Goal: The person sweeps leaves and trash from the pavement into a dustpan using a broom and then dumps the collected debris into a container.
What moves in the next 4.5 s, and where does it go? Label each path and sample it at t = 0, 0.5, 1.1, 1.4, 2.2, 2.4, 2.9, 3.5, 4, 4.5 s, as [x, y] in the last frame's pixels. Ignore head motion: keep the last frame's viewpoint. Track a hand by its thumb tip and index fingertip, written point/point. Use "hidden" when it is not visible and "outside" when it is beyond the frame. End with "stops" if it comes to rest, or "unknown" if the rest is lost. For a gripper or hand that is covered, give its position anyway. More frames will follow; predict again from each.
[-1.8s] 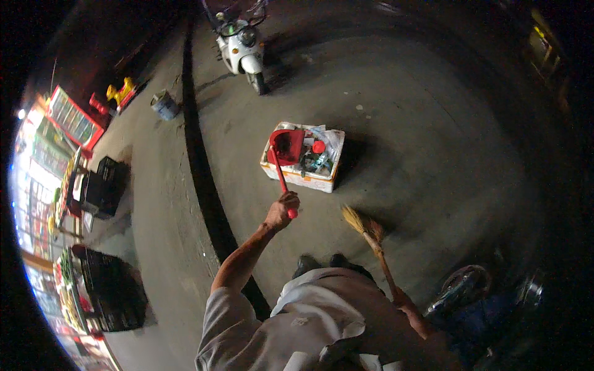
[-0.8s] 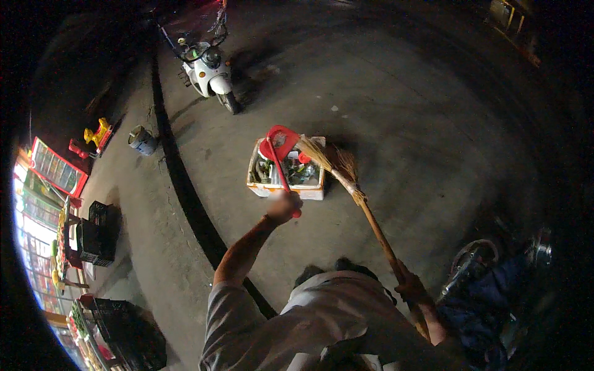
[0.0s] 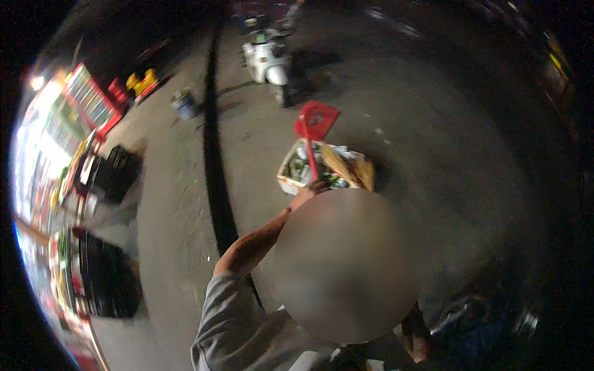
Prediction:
red long-handled dustpan: [316, 122] [239, 184] [229, 296] [209, 284] [203, 275] [197, 270] [179, 260] [148, 255] [131, 269] [130, 294]
straw broom with wooden handle: [346, 172] [372, 211] [271, 206] [240, 190] [235, 174] [242, 171] [232, 170] [188, 154] [137, 195] [108, 237]
left hand: [329, 200]/[330, 199] [269, 227]/[267, 223] [237, 292]/[237, 291] [215, 290]/[215, 289] [200, 291]/[197, 290] [191, 288]/[189, 288] [176, 276]/[173, 277] [145, 266]/[144, 268] [138, 284]/[136, 285] [137, 298]/[137, 299]
right hand: [395, 302]/[402, 282] [398, 290]/[402, 267] [339, 259]/[330, 234] [277, 218]/[276, 203] [233, 169]/[235, 172] [238, 171]/[240, 171] [226, 172]/[228, 172] [189, 157]/[186, 157] [134, 197]/[136, 196] [108, 237]/[108, 236]

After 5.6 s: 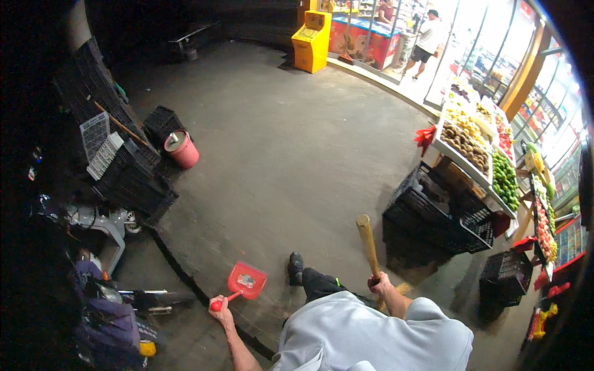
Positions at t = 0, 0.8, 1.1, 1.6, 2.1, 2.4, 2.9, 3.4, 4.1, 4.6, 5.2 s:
red long-handled dustpan: [246, 280] [201, 226] [205, 201] [189, 172] [179, 166] [175, 168] [174, 175] [176, 177] [176, 177] [176, 177] hidden
straw broom with wooden handle: [375, 271] [265, 155] [258, 150] [213, 125] [159, 100] [143, 99] [116, 104] [109, 105] [121, 101] [121, 101] hidden
left hand: [227, 299]/[222, 302] [183, 211]/[179, 212] [180, 184]/[177, 184] [171, 152]/[168, 151] [163, 145]/[163, 144] [160, 146]/[160, 143] [156, 146]/[153, 145] [153, 170]/[154, 172] [197, 184]/[200, 180] [191, 205]/[196, 205] [222, 213]/[222, 212]
right hand: [379, 272]/[377, 274] [289, 176]/[290, 178] [280, 165]/[281, 167] [238, 142]/[239, 144] [187, 129]/[188, 130] [173, 123]/[173, 125] [149, 125]/[149, 126] [146, 127]/[144, 131] [166, 149]/[166, 150] [157, 172]/[157, 171] [159, 207]/[158, 204]

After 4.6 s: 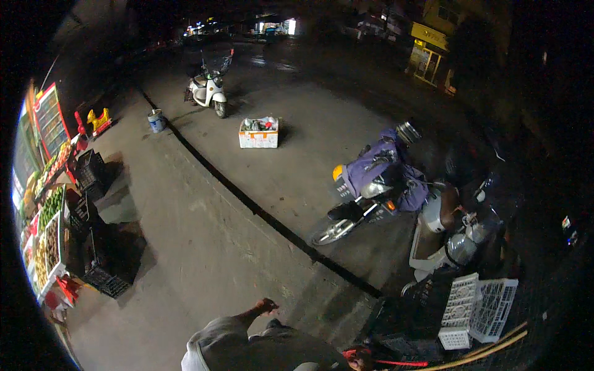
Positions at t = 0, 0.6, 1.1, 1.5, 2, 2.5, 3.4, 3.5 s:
left hand: [279, 306]/[277, 309] [234, 293]/[236, 296] [245, 273]/[244, 274] [247, 220]/[246, 226] [254, 170]/[254, 173] [258, 183]/[258, 187] [253, 136]/[253, 138] [253, 138]/[253, 139]
right hand: [356, 339]/[356, 340] [336, 302]/[337, 304] [303, 202]/[302, 203] [336, 226]/[335, 228] [324, 203]/[323, 205] [318, 168]/[317, 169] [297, 139]/[298, 142] [296, 137]/[297, 140]

